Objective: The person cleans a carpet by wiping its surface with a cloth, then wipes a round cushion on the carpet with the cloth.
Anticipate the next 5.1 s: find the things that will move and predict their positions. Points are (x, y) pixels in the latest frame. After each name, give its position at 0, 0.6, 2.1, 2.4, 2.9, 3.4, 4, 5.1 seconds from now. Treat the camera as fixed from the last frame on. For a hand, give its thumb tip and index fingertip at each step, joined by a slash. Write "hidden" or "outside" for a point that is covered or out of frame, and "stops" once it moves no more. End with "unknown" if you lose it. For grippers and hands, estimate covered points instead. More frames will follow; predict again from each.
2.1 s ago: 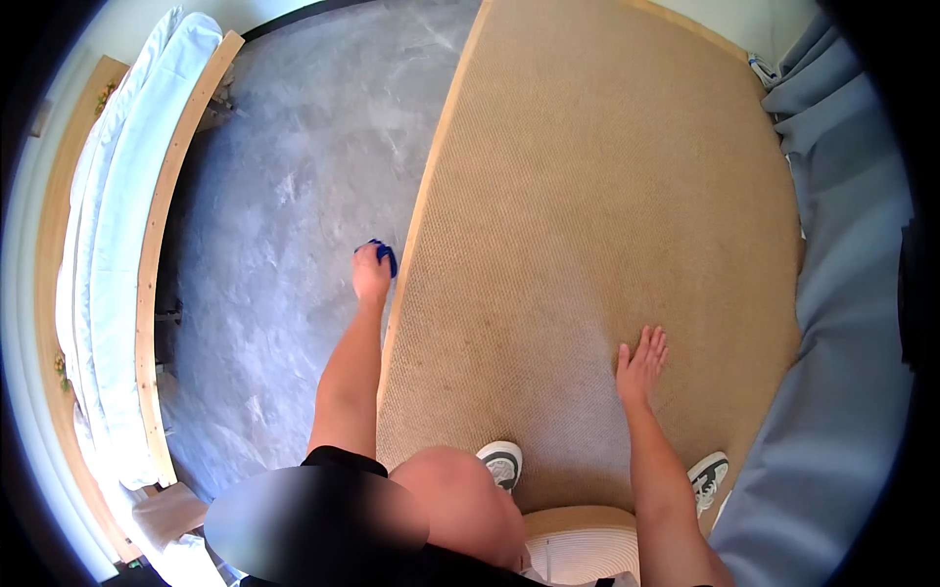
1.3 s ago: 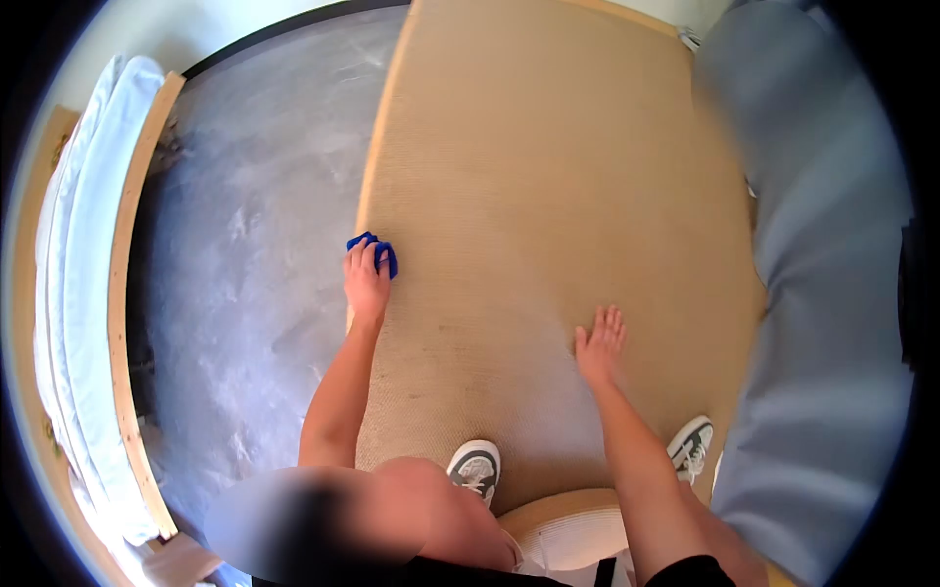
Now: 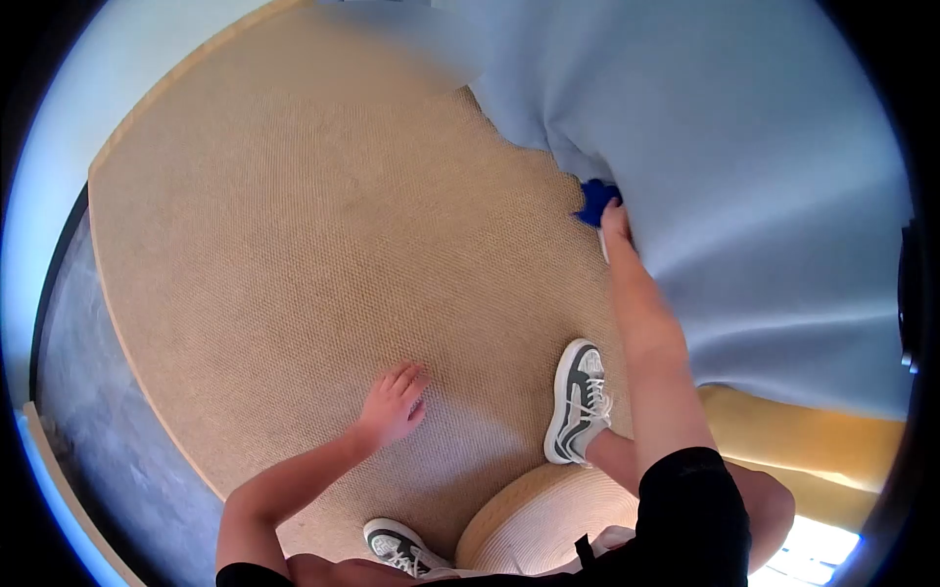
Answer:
blue cleaning cloth: (598, 203) (572, 211) (506, 257) (504, 255) (568, 207) (494, 282) (550, 212) (543, 228)
left hand: (421, 404)/(425, 377) (391, 425)/(403, 398) (346, 360)/(357, 332) (342, 362)/(353, 334) (346, 361)/(356, 334) (427, 349)/(436, 319) (425, 350)/(434, 320) (416, 409)/(419, 379)
right hand: (601, 196)/(619, 186) (566, 231)/(571, 208) (491, 280)/(499, 251) (508, 277)/(519, 244) (562, 219)/(568, 199) (492, 297)/(485, 273) (545, 238)/(550, 218) (548, 241)/(553, 219)

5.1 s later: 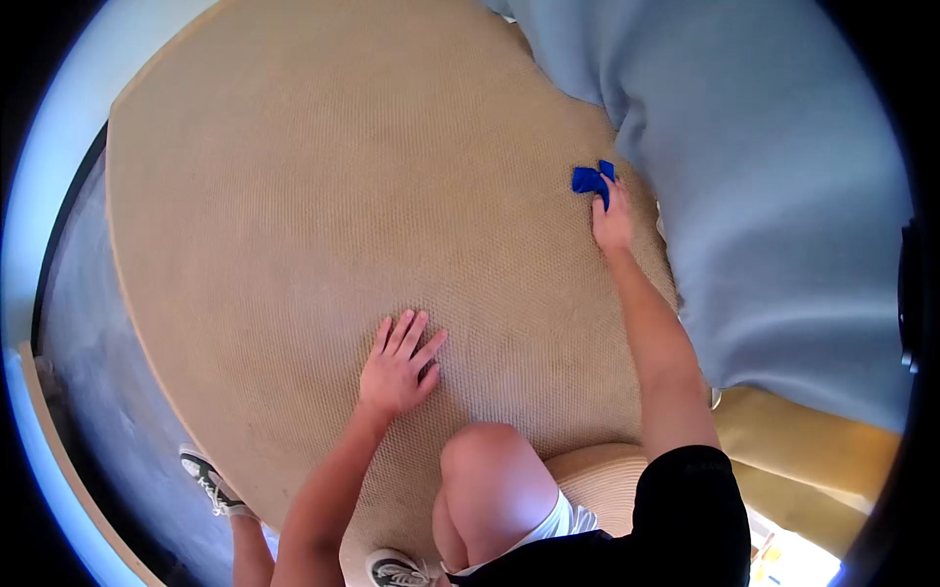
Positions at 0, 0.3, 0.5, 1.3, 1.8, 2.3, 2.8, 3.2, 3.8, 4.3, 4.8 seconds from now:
blue cleaning cloth: (593, 182) (543, 201) (446, 267) (573, 198) (649, 191) (535, 234) (504, 248) (410, 281) (413, 250) (381, 247) (303, 350)
left hand: (435, 368)/(442, 333) (436, 369)/(444, 334) (436, 369)/(445, 333) (437, 370)/(445, 334) (436, 370)/(443, 335) (428, 374)/(433, 339) (371, 422)/(362, 389) (370, 424)/(361, 392) unknown
right hand: (598, 197)/(605, 174) (546, 233)/(546, 204) (466, 293)/(452, 264) (573, 230)/(574, 204) (655, 201)/(659, 184) (526, 258)/(522, 233) (500, 242)/(507, 213) (409, 305)/(404, 279) (423, 277)/(417, 245) (392, 261)/(394, 229) (326, 373)/(308, 348)

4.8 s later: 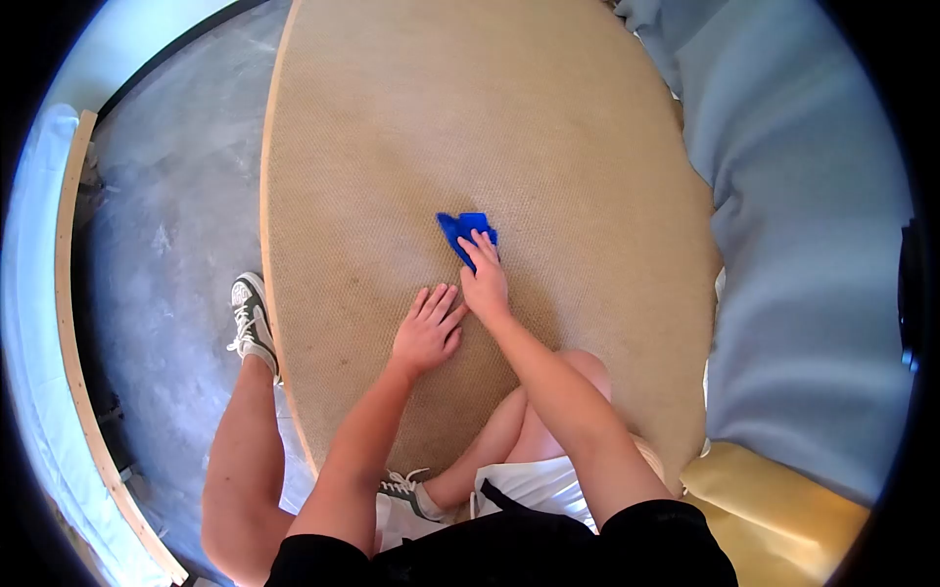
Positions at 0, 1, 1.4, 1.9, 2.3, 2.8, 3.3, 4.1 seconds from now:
blue cleaning cloth: (467, 235) (469, 214) (469, 218) (434, 212) (324, 252) (339, 239) (242, 300) (249, 298)
left hand: (456, 331)/(464, 302) (428, 332)/(429, 298) (410, 346)/(412, 315) (402, 347)/(404, 317) (405, 348)/(407, 316) (404, 347)/(398, 311) stops
right hand: (475, 263)/(473, 235) (474, 234)/(484, 211) (461, 251)/(462, 230) (427, 238)/(437, 213) (316, 286)/(310, 258) (337, 276)/(336, 248) (258, 307)/(249, 286) (264, 304)/(254, 286)

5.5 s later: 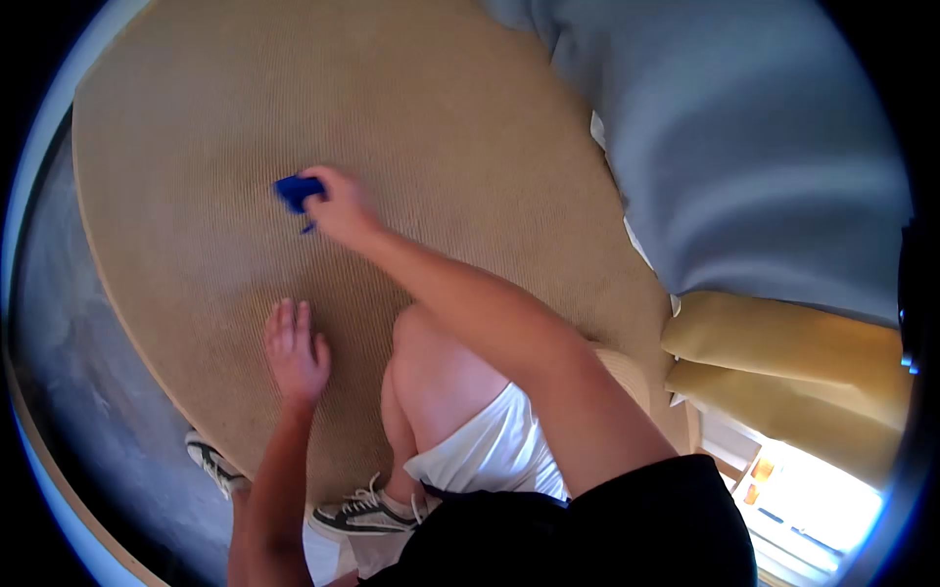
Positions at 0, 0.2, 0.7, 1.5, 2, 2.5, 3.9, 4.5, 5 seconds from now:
blue cleaning cloth: (300, 192) (483, 120) (587, 116) (576, 132) (575, 130) (469, 174) (534, 139) (424, 210) (302, 300)
left hand: (315, 339)/(300, 306) (373, 280)/(372, 241) (386, 272)/(384, 234) (389, 267)/(390, 232) (389, 266)/(389, 230) (453, 324)/(438, 281) unknown
right hand: (310, 200)/(306, 174) (489, 132)/(508, 108) (582, 134)/(592, 116) (569, 147)/(581, 130) (567, 147)/(576, 131) (472, 204)/(468, 177) (531, 163)/(532, 139) (424, 233)/(423, 201) (324, 325)/(305, 303)

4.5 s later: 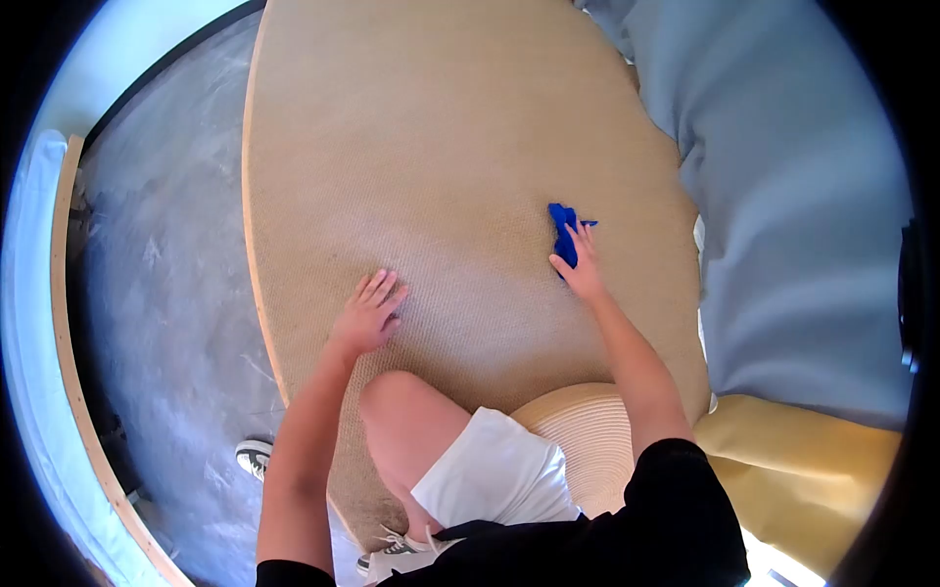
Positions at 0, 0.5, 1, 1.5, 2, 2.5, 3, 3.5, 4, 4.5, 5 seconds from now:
blue cleaning cloth: (567, 232) (434, 255) (447, 241) (337, 266) (287, 298) (309, 276) (255, 350) (558, 273) (627, 268) (692, 254) (656, 244)
left hand: (405, 322)/(410, 286) (393, 327)/(389, 295) unknown
right hand: (560, 249)/(568, 225) (441, 286)/(436, 258) (442, 274)/(441, 248) (348, 287)/(335, 262) (305, 326)/(285, 304) (303, 307)/(292, 276) (258, 342)/(246, 331) (565, 266)/(569, 252) (613, 282)/(627, 264) (689, 263)/(699, 254) (651, 268)/(654, 252)

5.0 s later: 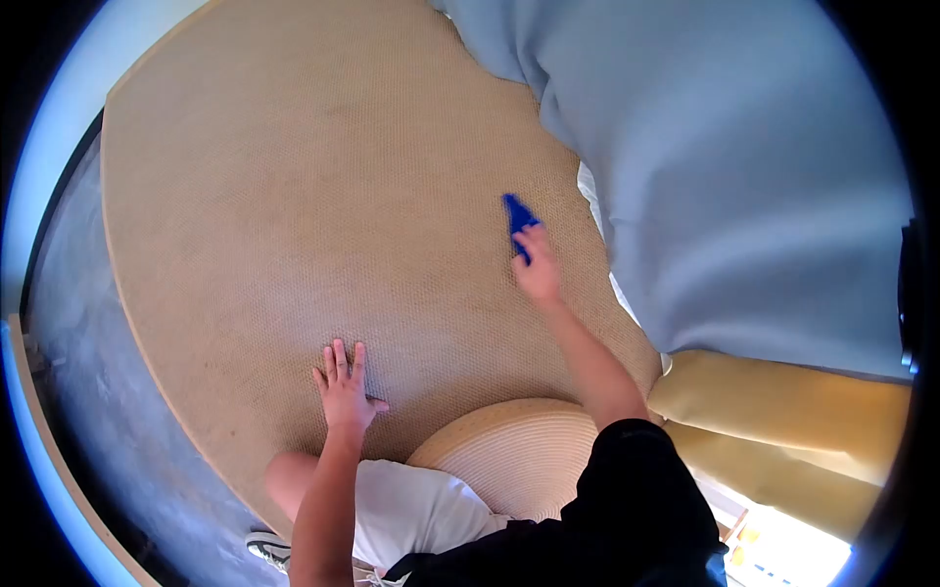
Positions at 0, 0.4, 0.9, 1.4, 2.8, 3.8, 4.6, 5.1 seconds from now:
blue cleaning cloth: (520, 225) (603, 217) (539, 261) (586, 217) (514, 262) (504, 274) (383, 327) (411, 316)
left hand: (383, 408)/(358, 344) (384, 407)/(358, 342) (384, 407)/(359, 343) (385, 407)/(360, 343) (386, 402)/(361, 341) (329, 482)/(300, 436) stops
right hand: (522, 255)/(520, 235) (601, 225)/(607, 206) (558, 256)/(549, 234) (577, 225)/(580, 202) (502, 285)/(515, 264) (495, 294)/(506, 271) (392, 358)/(380, 326) (418, 335)/(411, 303)

